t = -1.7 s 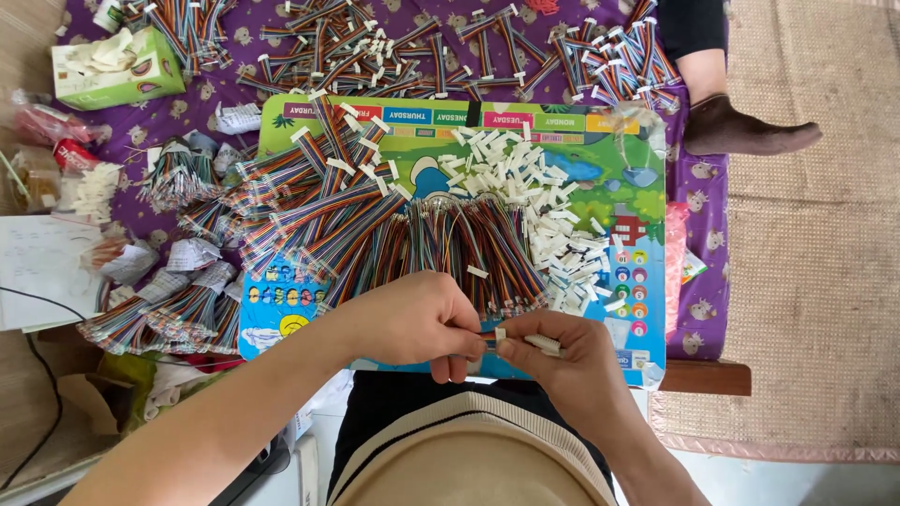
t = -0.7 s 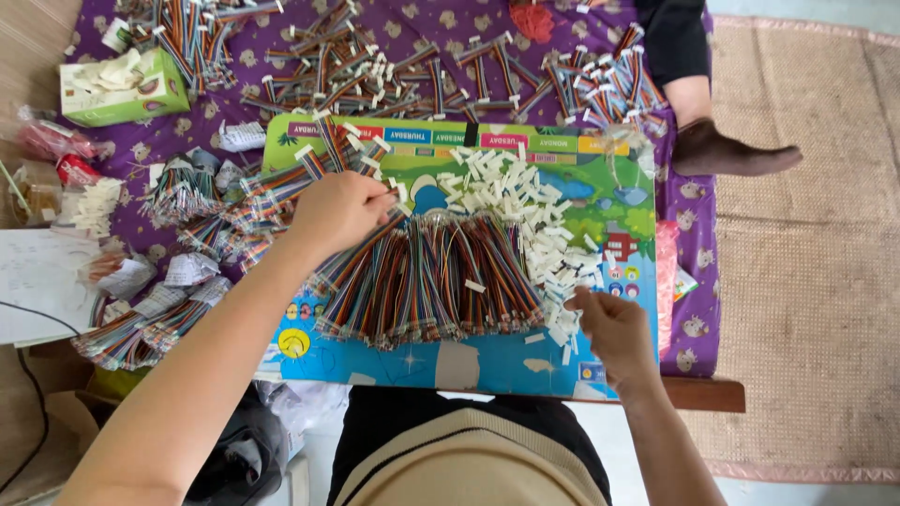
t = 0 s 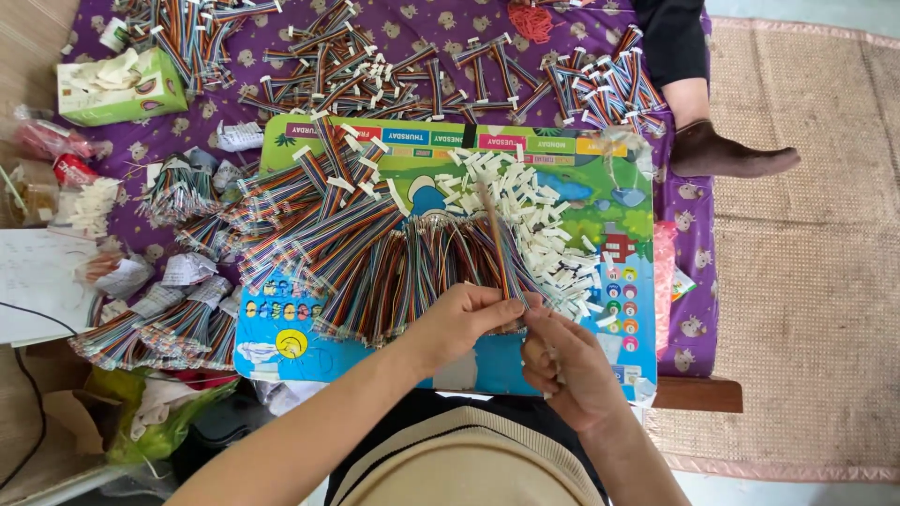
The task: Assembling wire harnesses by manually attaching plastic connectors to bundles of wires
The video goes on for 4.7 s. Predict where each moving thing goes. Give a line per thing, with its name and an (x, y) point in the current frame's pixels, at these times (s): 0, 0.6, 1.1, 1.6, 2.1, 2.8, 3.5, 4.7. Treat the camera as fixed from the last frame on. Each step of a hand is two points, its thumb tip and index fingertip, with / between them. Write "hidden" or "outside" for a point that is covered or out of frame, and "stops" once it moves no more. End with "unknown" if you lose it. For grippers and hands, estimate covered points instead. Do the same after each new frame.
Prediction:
rainbow ribbon cable: (498, 246) (484, 285) (479, 350) (471, 362) (467, 363) (465, 365) (453, 375) (444, 366)
handful of white connectors: (557, 368) hidden hidden hidden hidden (556, 362) (547, 368) (544, 352)
left hand: (525, 307)/(527, 327) (480, 233)/(496, 244) (533, 316)/(521, 340) (530, 325)/(519, 351) (525, 335)/(521, 347) (518, 330)/(521, 344) (514, 332)/(514, 356) (503, 329)/(505, 347)
right hand: (530, 314)/(530, 324) (516, 350)/(507, 372) (528, 280)/(510, 276) (535, 299)/(515, 300) (530, 293)/(511, 292) (529, 294)/(515, 317) (526, 299)/(513, 315) (541, 289)/(493, 299)

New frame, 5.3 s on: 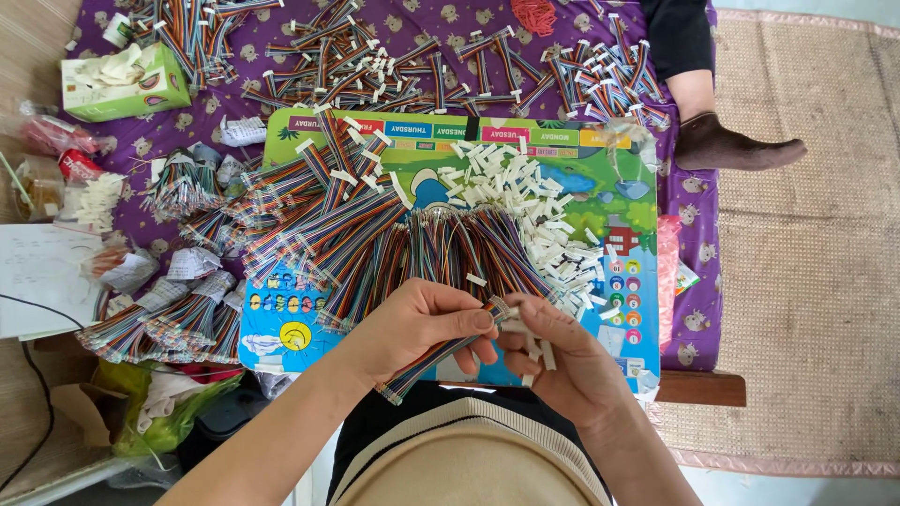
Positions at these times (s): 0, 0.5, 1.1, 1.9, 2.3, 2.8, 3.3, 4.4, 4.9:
rainbow ribbon cable: (442, 350) (439, 356) (424, 360) (419, 359) (420, 358) (421, 357) (424, 352) (458, 323) (455, 332)
white plastic connector: (512, 313) (493, 329) (512, 340) (511, 347) (506, 345) (510, 354) (500, 347) (507, 323) (502, 327)
handful of white connectors: (537, 349) (538, 364) (567, 370) (568, 378) (563, 375) (550, 348) (544, 345) (547, 335) (547, 335)
left hand: (489, 322)/(495, 339) (499, 360)/(496, 378) (491, 356)/(485, 374) (491, 359)/(482, 375) (489, 358)/(476, 374) (494, 362)/(482, 376) (487, 357)/(471, 378) (487, 326)/(460, 345) (491, 329)/(480, 360)
right hand: (525, 312)/(506, 302) (505, 330)/(490, 316) (520, 346)/(511, 333) (519, 354)/(507, 343) (513, 353)/(503, 342) (517, 360)/(507, 349) (499, 349)/(499, 347) (509, 325)/(508, 323) (500, 335)/(504, 327)

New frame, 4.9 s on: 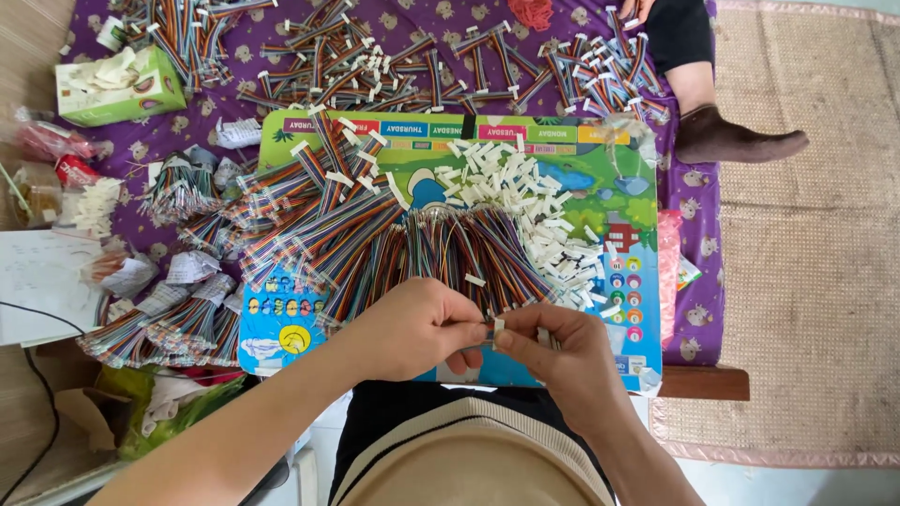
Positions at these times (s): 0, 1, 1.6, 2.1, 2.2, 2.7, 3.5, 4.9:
rainbow ribbon cable: (450, 337) (327, 236) stops
rainbow ribbon cable: hidden (503, 258) (480, 258) (464, 324) (474, 339) (451, 357) (449, 351) (413, 364)
white plastic connector: (498, 332) (374, 201) stops
left hand: (487, 333)/(476, 365) (526, 303)/(535, 312) (509, 283)/(523, 290) (521, 271)/(515, 300) (522, 302)/(522, 316) (522, 313)/(518, 331) (500, 317)/(507, 328) (490, 361)/(481, 379)
right hand: (496, 338)/(500, 330) (527, 307)/(526, 314) (500, 331)/(504, 354) (548, 278)/(522, 265) (525, 262)/(508, 273) (516, 277)/(494, 284) (519, 277)/(509, 262) (518, 352)/(507, 332)

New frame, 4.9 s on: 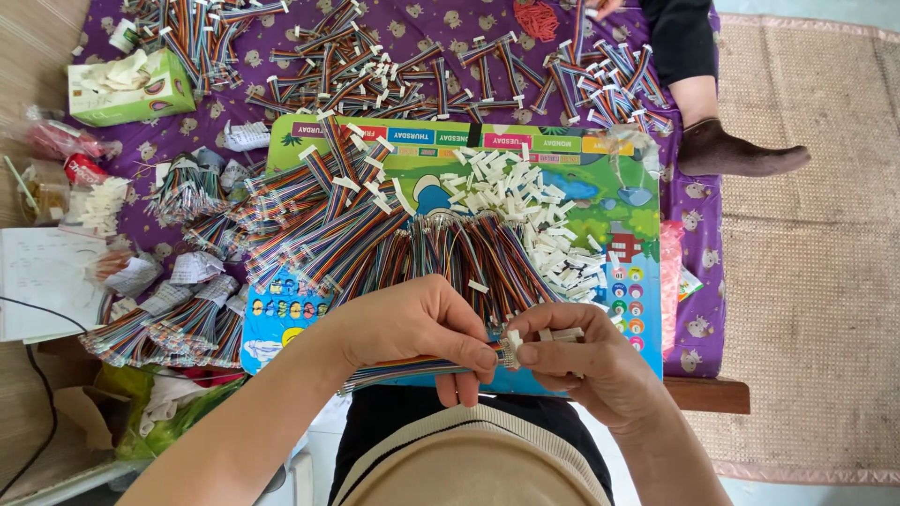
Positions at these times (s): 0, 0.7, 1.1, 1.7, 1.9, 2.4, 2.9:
rainbow ribbon cable: (419, 365) (419, 360) (415, 357) (423, 358) (434, 351) (456, 342) (456, 334)
white plastic connector: (513, 344) (510, 349) (505, 345) (500, 344) (504, 345) (503, 341) (497, 333)
left hand: (495, 364)/(486, 381) (493, 363)/(484, 380) (493, 360)/(482, 372) (495, 360)/(479, 374) (486, 352)/(474, 379) (494, 350)/(471, 375) (480, 346)/(457, 365)
right hand: (522, 356)/(512, 337) (518, 357)/(505, 338) (509, 354)/(506, 339) (499, 353)/(500, 342) (507, 350)/(508, 338) (507, 344)/(507, 336) (501, 338)/(500, 329)

